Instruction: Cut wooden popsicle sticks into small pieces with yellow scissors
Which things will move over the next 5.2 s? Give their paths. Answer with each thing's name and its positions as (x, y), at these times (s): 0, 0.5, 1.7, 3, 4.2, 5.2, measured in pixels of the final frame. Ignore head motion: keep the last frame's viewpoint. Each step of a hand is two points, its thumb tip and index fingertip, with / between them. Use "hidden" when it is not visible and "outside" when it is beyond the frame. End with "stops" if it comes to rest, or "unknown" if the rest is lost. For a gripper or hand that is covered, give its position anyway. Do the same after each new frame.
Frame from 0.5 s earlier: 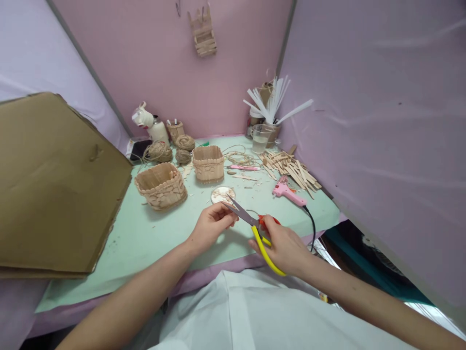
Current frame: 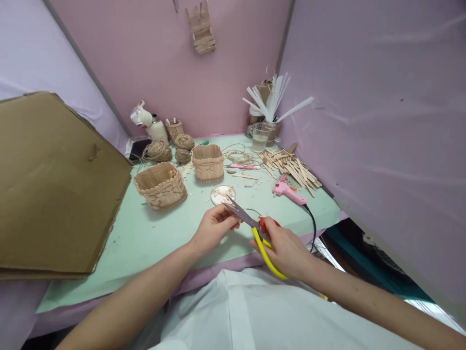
yellow and red handled scissors: (258, 230) (289, 242) (282, 233) (288, 225) (254, 221) (243, 215)
small popsicle stick piece: (237, 216) (272, 227) (264, 214) (261, 210) (236, 204) (227, 205)
left hand: (239, 219)/(241, 217) (275, 225)/(274, 229) (265, 219)/(269, 216) (262, 209)/(261, 210) (239, 205)/(239, 209) (230, 206)/(230, 211)
right hand: (254, 240)/(262, 234) (283, 250)/(295, 257) (280, 243)/(286, 236) (282, 232)/(291, 240) (248, 233)/(264, 240) (238, 223)/(255, 235)

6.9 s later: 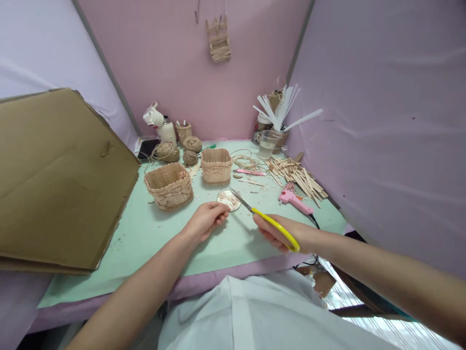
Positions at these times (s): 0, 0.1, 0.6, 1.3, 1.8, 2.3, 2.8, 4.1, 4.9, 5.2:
yellow and red handled scissors: (258, 212) (267, 211) (272, 218) (257, 227) (254, 228) (257, 234) (284, 257) (284, 227) (300, 214) (290, 215)
small popsicle stick piece: (228, 208) (222, 201) (222, 196) (238, 207) (239, 212) (241, 216) (267, 238) (258, 220) (264, 236) (267, 236)
left hand: (230, 206)/(229, 210) (224, 200)/(223, 202) (224, 196)/(223, 196) (237, 208)/(239, 209) (240, 212)/(239, 216) (243, 218)/(244, 220) (267, 239)/(270, 242) (259, 221)/(257, 220) (265, 232)/(264, 238) (268, 233)/(270, 241)
right hand: (252, 223)/(268, 234) (261, 223)/(274, 231) (268, 229)/(276, 228) (254, 237)/(267, 245) (250, 239)/(263, 247) (251, 247)/(267, 252) (281, 271)/(294, 274) (276, 239)/(286, 243) (276, 234)/(282, 229) (271, 229)/(281, 227)

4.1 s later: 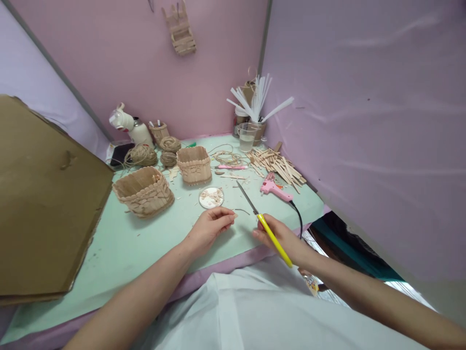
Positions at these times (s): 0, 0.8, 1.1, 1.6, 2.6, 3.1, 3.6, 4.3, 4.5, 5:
yellow and red handled scissors: (261, 219) (273, 205) (265, 207) (255, 221) (258, 235) (269, 229) (267, 231) (267, 231) (271, 226) (268, 227)
small popsicle stick piece: (236, 216) (241, 230) (244, 230) (236, 217) (244, 219) (253, 212) (249, 212) stops
left hand: (236, 216)/(236, 216) (242, 227)/(242, 232) (245, 227)/(248, 234) (237, 218)/(237, 220) (245, 218)/(247, 218) (254, 213)/(254, 212) (249, 216)/(252, 213) (250, 216)/(252, 215) (251, 215)/(252, 214) (249, 213)/(250, 211)
right hand: (254, 231)/(264, 234) (252, 227)/(258, 221) (247, 223)/(257, 219) (250, 238)/(261, 232) (256, 248)/(263, 246) (265, 241)/(273, 243) (264, 242)/(269, 233) (267, 242)/(271, 238) (266, 236)/(275, 241) (265, 238)/(274, 241)

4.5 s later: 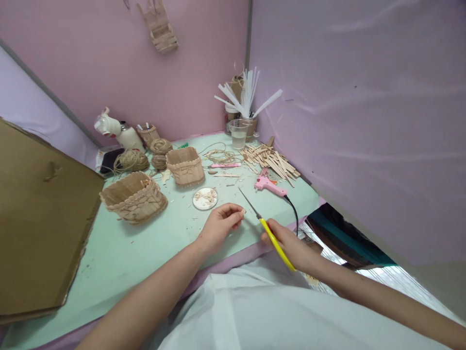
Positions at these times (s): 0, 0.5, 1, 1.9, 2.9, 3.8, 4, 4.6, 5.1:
yellow and red handled scissors: (264, 224) (262, 225) (261, 226) (265, 221) (281, 205) (275, 204) (261, 217) (257, 222) (258, 224)
small popsicle stick piece: (243, 212) (241, 210) (240, 210) (241, 209) (251, 227) (248, 218) (238, 208) stops
left hand: (243, 213)/(244, 213) (241, 212)/(242, 210) (241, 214)/(243, 209) (241, 211)/(242, 210) (250, 225)/(250, 231) (249, 216)/(250, 218) (239, 208)/(239, 207) stops
right hand: (260, 234)/(269, 238) (259, 236)/(268, 238) (257, 239)/(265, 231) (261, 232)/(271, 235) (257, 222)/(262, 218) (259, 217)/(267, 217) (255, 230)/(267, 229) (256, 235)/(261, 226) (257, 234)/(264, 228)

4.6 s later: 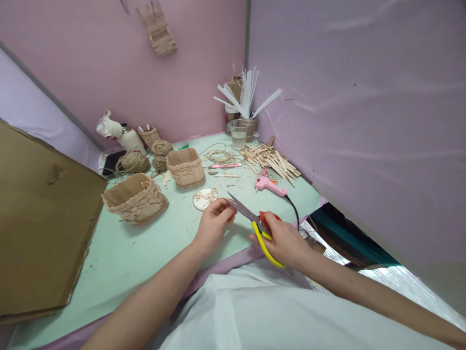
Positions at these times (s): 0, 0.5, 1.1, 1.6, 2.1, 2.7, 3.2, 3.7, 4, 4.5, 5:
yellow and red handled scissors: (257, 223) (258, 224) (262, 220) (262, 220) (273, 203) (273, 197) (261, 214) (255, 224) (252, 225) (246, 222) (223, 218)
small popsicle stick piece: (234, 207) (235, 207) (237, 206) (236, 207) (244, 215) (251, 221) (239, 209) (234, 206) (234, 208) (226, 206) (208, 207)
left hand: (235, 208)/(236, 206) (236, 209)/(237, 207) (238, 207)/(238, 207) (236, 206)/(236, 207) (245, 216)/(247, 216) (249, 220)/(254, 227) (239, 208)/(241, 210) (235, 206)/(235, 210) (236, 208)/(233, 213) (229, 207)/(228, 212) (210, 209)/(209, 211)
right hand: (256, 235)/(261, 226) (257, 234)/(264, 229) (257, 229)/(270, 234) (256, 227)/(268, 233) (257, 219)/(265, 215) (254, 215)/(262, 211) (253, 227)/(265, 229) (250, 236)/(262, 241) (246, 239)/(259, 243) (240, 233)/(253, 241) (216, 224)/(234, 238)

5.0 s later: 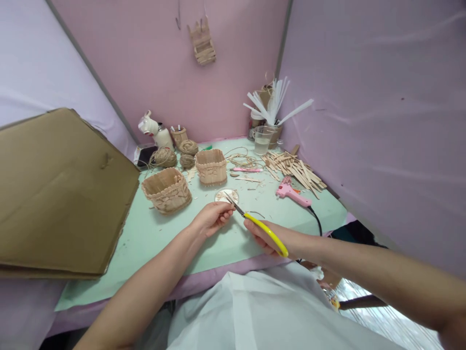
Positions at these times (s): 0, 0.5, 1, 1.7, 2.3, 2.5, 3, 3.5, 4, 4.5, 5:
yellow and red handled scissors: (249, 217) (245, 216) (240, 213) (259, 229) (279, 203) (282, 203) (284, 204) stops
left hand: (235, 207)/(233, 210) (230, 207)/(230, 208) (225, 208)/(223, 208) (227, 218)/(227, 222) (236, 202)/(240, 203) (236, 198)/(238, 200) (237, 197)/(239, 201) (238, 199)/(240, 201) (238, 199)/(239, 201) (231, 189)/(230, 188) (223, 189)/(223, 187)
right hand: (243, 222)/(258, 238) (239, 228)/(256, 237) (229, 221)/(248, 230) (253, 236)/(270, 248) (262, 219)/(273, 218) (265, 220)/(274, 220) (268, 221)/(275, 220) (268, 222)/(274, 220) (268, 222)/(275, 221) (268, 222)/(275, 221) (268, 224)/(274, 225)

